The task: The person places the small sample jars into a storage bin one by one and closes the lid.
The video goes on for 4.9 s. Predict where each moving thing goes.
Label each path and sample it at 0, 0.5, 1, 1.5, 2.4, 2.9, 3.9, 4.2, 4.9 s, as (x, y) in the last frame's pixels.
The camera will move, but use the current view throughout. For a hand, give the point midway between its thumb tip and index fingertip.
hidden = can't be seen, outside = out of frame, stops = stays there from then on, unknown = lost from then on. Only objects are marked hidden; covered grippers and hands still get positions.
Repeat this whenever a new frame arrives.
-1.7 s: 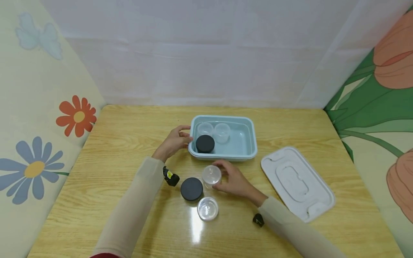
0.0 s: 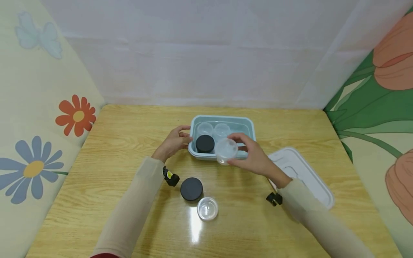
small clear plastic jar: (226, 150) (228, 140) (226, 141) (225, 143) (222, 145) stops
right hand: (221, 149) (222, 139) (220, 140) (219, 143) (217, 146) (216, 146) (218, 147) (217, 155) (212, 172)

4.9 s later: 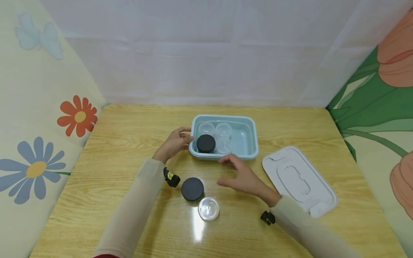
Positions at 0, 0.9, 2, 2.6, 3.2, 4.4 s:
small clear plastic jar: (208, 209) (208, 209) (208, 209) (208, 209) (208, 208) (219, 195)
right hand: (212, 172) (203, 193) (201, 204) (198, 209) (199, 209) (210, 196)

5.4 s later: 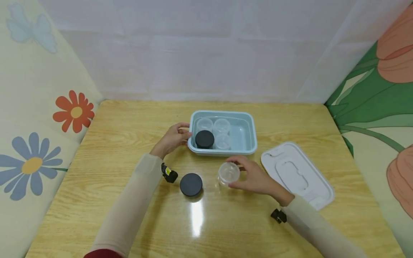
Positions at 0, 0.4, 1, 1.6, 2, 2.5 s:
small clear plastic jar: (228, 173) (232, 167) (238, 156) (241, 143) (241, 135) (243, 128)
right hand: (220, 173) (223, 166) (229, 154) (234, 141) (234, 133) (236, 125)

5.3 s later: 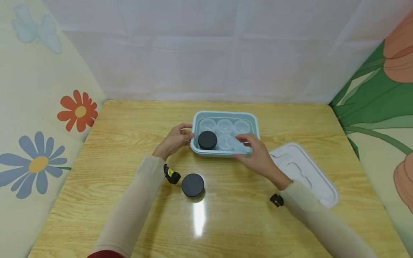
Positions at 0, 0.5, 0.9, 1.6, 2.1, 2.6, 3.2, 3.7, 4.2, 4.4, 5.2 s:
small jar with black lid: (193, 185) (193, 185) (193, 185) (193, 185) (192, 185) (193, 185) (201, 181) (214, 174) (228, 164) (232, 158) (248, 134)
right hand: (227, 146) (211, 164) (204, 171) (192, 183) (184, 186) (184, 185) (192, 182) (204, 175) (218, 164) (223, 157) (239, 133)

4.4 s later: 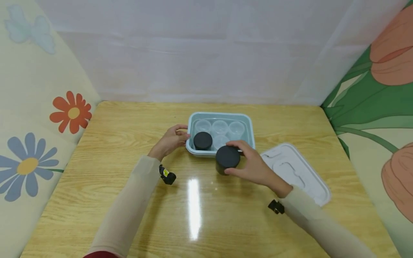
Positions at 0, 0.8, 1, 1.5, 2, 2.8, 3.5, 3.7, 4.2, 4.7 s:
small jar with black lid: (228, 158) (243, 135) (244, 134) (244, 137) (240, 142) stops
left hand: (183, 132) (183, 132) (183, 132) (183, 132) (183, 132) (183, 133) (183, 133) (184, 133) (182, 132) (163, 142)
right hand: (218, 157) (234, 134) (236, 132) (235, 136) (234, 138) (235, 138) (234, 137) (235, 138) (238, 135) (266, 140)

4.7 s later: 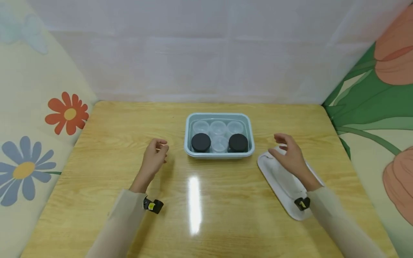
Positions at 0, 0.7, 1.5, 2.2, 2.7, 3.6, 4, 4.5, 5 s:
white plastic bin lid: (294, 181) (294, 181) (294, 181) (296, 181) (305, 176) (303, 162) (292, 156) (277, 152) (254, 150)
left hand: (160, 144) (205, 165) (250, 158) (256, 157) (265, 157) (259, 145) (246, 140) (228, 137) (204, 139)
right hand: (265, 142) (310, 166) (322, 184) (322, 185) (333, 179) (332, 160) (320, 155) (309, 153) (289, 151)

